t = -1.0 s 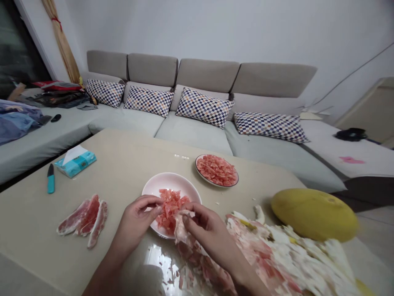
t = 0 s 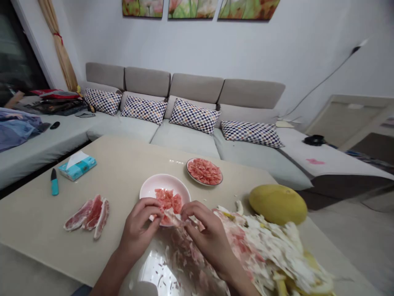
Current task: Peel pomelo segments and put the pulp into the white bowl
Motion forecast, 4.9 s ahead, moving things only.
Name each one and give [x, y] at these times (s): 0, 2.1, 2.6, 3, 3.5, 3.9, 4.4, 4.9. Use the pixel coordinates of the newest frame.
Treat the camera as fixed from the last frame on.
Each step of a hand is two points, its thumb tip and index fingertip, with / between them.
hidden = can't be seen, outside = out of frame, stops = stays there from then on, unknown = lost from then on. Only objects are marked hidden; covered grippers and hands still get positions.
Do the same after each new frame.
pink pomelo segment with white pith: [102, 219] [102, 219] [101, 215] [106, 216] [101, 258] [145, 271] [156, 246] [152, 251]
left hand: [156, 214]/[162, 216] [88, 230]/[83, 221] [88, 228]/[84, 211] unknown
right hand: [190, 222]/[184, 223] [105, 285]/[95, 280] [89, 231]/[102, 218] [100, 226]/[107, 217] outside/[92, 290] [155, 286]/[151, 271] [164, 248]/[165, 251] [198, 221]/[199, 230]

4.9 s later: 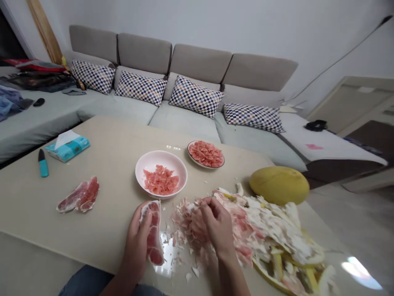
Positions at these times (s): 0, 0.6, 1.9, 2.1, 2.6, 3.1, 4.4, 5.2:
pink pomelo segment with white pith: [153, 232] [152, 221] [144, 217] [147, 217] [150, 219] [149, 229] [149, 226] [152, 233]
left hand: [149, 209]/[150, 203] [155, 211]/[153, 205] [140, 201]/[141, 196] [145, 203]/[144, 198] [150, 206]/[149, 201] [153, 204]/[158, 206] [159, 214]/[159, 206] [163, 228]/[166, 215]
right hand: [202, 202]/[203, 211] [161, 213]/[161, 208] [181, 215]/[184, 226] [161, 224]/[159, 223] [163, 238]/[162, 244] [156, 244]/[157, 246] [171, 211]/[167, 213] [183, 205]/[187, 215]

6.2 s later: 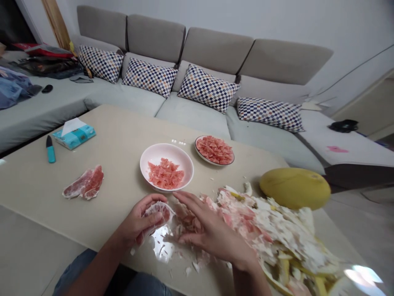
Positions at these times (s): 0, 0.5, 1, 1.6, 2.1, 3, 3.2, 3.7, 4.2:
pink pomelo segment with white pith: [155, 218] [158, 198] [153, 207] [156, 218] [153, 218] [157, 215] [156, 218] [158, 212] [156, 210]
left hand: [162, 215]/[164, 202] [141, 200]/[156, 191] [154, 208]/[156, 195] [154, 213]/[160, 203] [151, 215]/[158, 202] [157, 213]/[159, 204] [153, 220]/[159, 203] [159, 218]/[161, 201] [163, 213]/[159, 200]
right hand: [179, 235]/[174, 199] [184, 201]/[183, 209] [181, 205]/[178, 213] [188, 202]/[183, 211] [191, 210]/[196, 217] [176, 216]/[170, 213] [195, 201]/[189, 200] [173, 220]/[169, 211] [175, 218]/[170, 218]

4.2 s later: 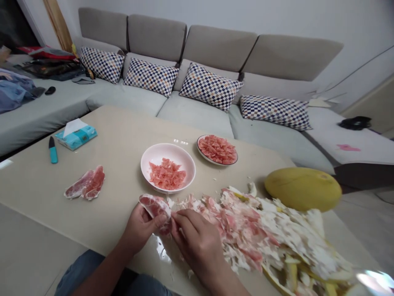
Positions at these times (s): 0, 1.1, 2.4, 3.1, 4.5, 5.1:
pink pomelo segment with white pith: [157, 210] [155, 209] [160, 214] [160, 213] [162, 219] [163, 217]
left hand: [164, 214]/[160, 201] [161, 212]/[157, 199] [168, 220]/[165, 206] [169, 222]/[167, 207] [169, 229]/[167, 219] [163, 227]/[164, 205]
right hand: [176, 220]/[171, 220] [176, 217]/[169, 217] [177, 217]/[172, 223] [178, 217]/[174, 222] [179, 223]/[173, 226] [179, 222]/[177, 226]

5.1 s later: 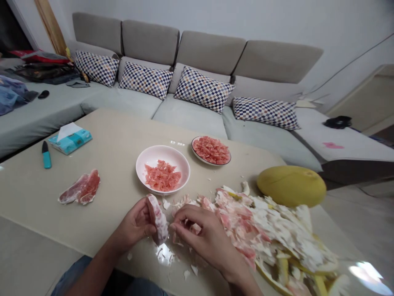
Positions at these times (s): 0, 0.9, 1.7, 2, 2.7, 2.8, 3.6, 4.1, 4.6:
pink pomelo segment with white pith: [158, 219] [164, 227] [159, 219] [158, 216] [159, 218] [160, 219] [142, 208] [149, 216] [156, 219]
left hand: [158, 228]/[159, 207] [163, 235]/[171, 203] [163, 231]/[166, 201] [156, 215]/[162, 194] [160, 215]/[164, 201] [161, 216]/[165, 203] [138, 198]/[139, 187] [149, 203]/[151, 190] [158, 211]/[162, 202]
right hand: [173, 222]/[171, 227] [180, 217]/[173, 220] [181, 211]/[176, 214] [170, 212]/[167, 209] [169, 216]/[164, 216] [169, 217]/[167, 221] [185, 206]/[186, 212] [172, 223]/[169, 230] [165, 215]/[160, 211]

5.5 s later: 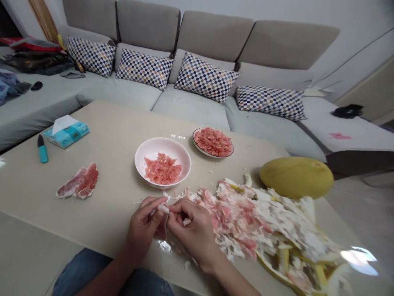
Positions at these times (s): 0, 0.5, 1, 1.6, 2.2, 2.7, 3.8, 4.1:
pink pomelo segment with white pith: [161, 220] [157, 220] [159, 216] [155, 223] [154, 207] [148, 210] [151, 204] [144, 212]
left hand: [162, 208]/[165, 199] [158, 203]/[160, 194] [161, 208]/[163, 198] [149, 201]/[155, 194] [155, 204]/[153, 185] [154, 214]/[157, 201] [157, 208]/[154, 196] [146, 194]/[152, 191]
right hand: [170, 211]/[168, 218] [164, 209]/[159, 213] [166, 212]/[170, 222] [168, 208]/[173, 213] [170, 198]/[167, 198] [162, 211]/[154, 204] [177, 201]/[172, 204] [177, 194]/[176, 200]

